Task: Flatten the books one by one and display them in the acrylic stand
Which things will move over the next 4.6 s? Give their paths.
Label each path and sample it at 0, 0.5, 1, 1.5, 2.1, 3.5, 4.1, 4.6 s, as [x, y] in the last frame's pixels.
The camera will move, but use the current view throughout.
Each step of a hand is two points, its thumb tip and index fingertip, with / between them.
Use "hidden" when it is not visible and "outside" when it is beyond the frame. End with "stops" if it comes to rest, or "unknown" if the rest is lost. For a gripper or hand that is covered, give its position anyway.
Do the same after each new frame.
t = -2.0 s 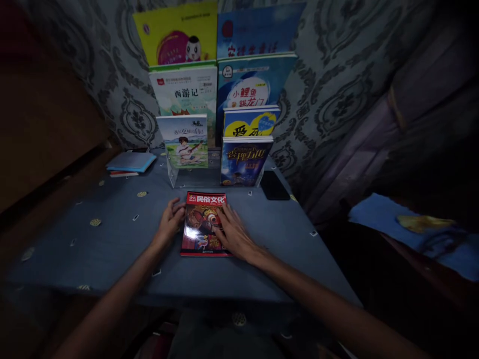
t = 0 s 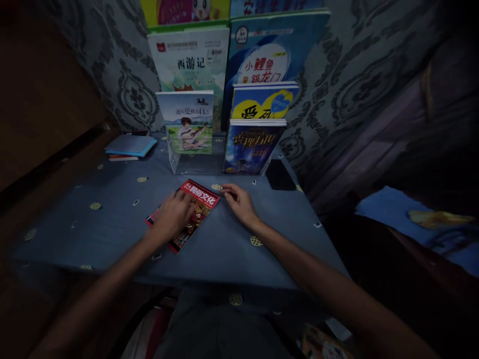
red book with mask cover: [183, 213] [186, 208] [187, 205] [187, 211] [184, 213] [184, 195] [172, 192] [157, 172]
left hand: [195, 205]/[193, 202] [200, 219]/[197, 218] [196, 216]/[195, 218] [190, 220]/[191, 216] [174, 249]/[176, 234] [158, 163]/[170, 174] [139, 174]/[158, 184] [125, 159]/[144, 162]
right hand: [224, 194]/[219, 187] [225, 193]/[218, 184] [228, 192]/[222, 183] [220, 203]/[211, 197] [219, 204]/[210, 199] [200, 188]/[201, 192] [195, 201]/[193, 204] [193, 184]/[183, 169]

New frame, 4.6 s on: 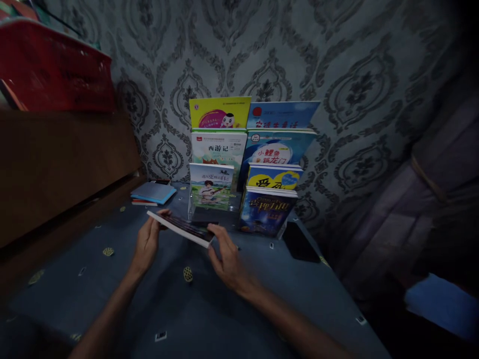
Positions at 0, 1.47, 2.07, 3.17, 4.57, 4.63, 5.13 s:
red book with mask cover: [182, 228] [213, 180] [212, 185] stops
left hand: [160, 216]/[170, 216] [190, 168]/[193, 171] [196, 178]/[197, 175] stops

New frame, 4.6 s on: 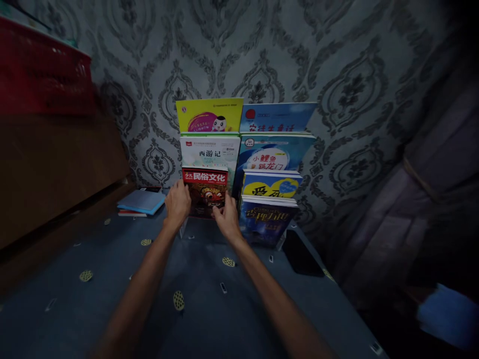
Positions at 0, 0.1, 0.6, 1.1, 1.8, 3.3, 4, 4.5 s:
thin gray notebook: [140, 200] [140, 200] [140, 200] [140, 200] [140, 200] hidden [130, 207] [129, 230]
left hand: [185, 186]/[186, 186] [185, 186]/[186, 187] [185, 187]/[186, 187] [186, 188]/[186, 186] [179, 197]/[176, 186] unknown
right hand: [213, 206]/[222, 188] [213, 206]/[222, 188] [214, 205]/[222, 189] [215, 205]/[222, 188] [215, 205]/[226, 185] [199, 276]/[191, 260] [198, 275]/[188, 267] [196, 276]/[187, 268]

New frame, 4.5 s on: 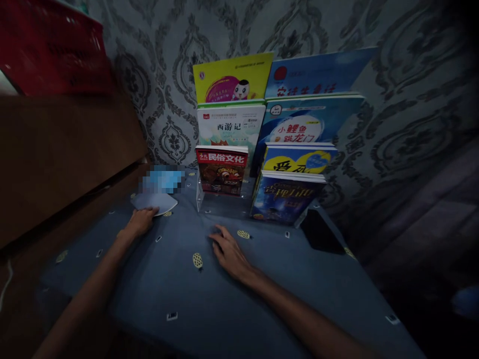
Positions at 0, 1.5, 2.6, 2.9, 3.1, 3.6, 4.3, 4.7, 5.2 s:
thin gray notebook: [153, 202] [189, 249] [193, 252] [197, 275] [202, 316] [204, 322] [210, 307] [205, 248] [216, 258]
left hand: [148, 217]/[159, 210] [178, 228]/[182, 220] [178, 230]/[182, 220] [186, 244]/[193, 233] [196, 263]/[207, 252] [162, 316]/[187, 293] [179, 292]/[185, 286] [179, 228]/[176, 246] [196, 222]/[206, 233]
right hand: [214, 243]/[206, 237] [208, 263]/[202, 254] [193, 307]/[182, 296] [201, 303]/[194, 289] [206, 297]/[199, 286] [208, 293]/[199, 284] [228, 269]/[208, 287] [231, 269]/[225, 268] [233, 259]/[228, 264]

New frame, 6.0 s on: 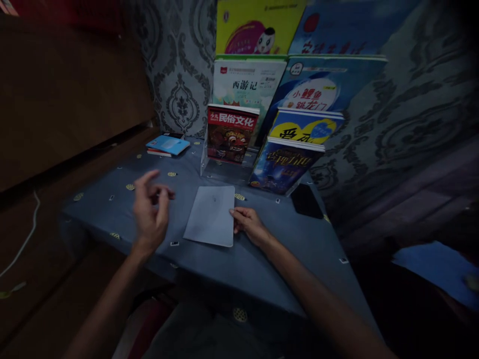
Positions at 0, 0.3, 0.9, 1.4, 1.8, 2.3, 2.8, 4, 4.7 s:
left hand: [170, 190]/[163, 174] [217, 214]/[211, 199] [221, 220]/[214, 204] [220, 221]/[217, 206] [221, 251]/[233, 247] [217, 234]/[226, 224] [204, 193]/[209, 188] [202, 194]/[210, 190] [223, 208]/[233, 205]
right hand: [226, 211]/[229, 219] [224, 212]/[230, 221] [232, 210]/[233, 213] [230, 206]/[227, 197] [231, 206]/[228, 196] [229, 208]/[227, 196] [228, 210]/[225, 199] [232, 201]/[225, 194] [235, 199]/[229, 193]

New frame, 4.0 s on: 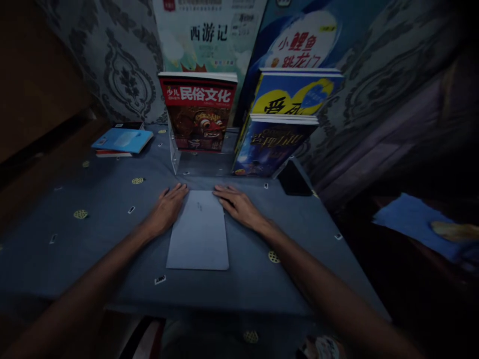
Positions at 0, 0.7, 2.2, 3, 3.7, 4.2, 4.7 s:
thin gray notebook: [200, 228] [195, 225] [196, 225] [196, 224] [187, 225] [188, 225] [194, 231]
left hand: [179, 200]/[189, 191] [209, 213]/[219, 205] [182, 205]/[178, 202] [188, 187]/[183, 196] [222, 227]/[216, 222] [221, 223]/[214, 224] [193, 222]/[195, 218]
right hand: [217, 200]/[207, 193] [220, 197]/[212, 190] [201, 224]/[212, 190] [220, 199]/[216, 201] [230, 190]/[226, 193] [231, 187]/[226, 192] [225, 199]/[222, 207]

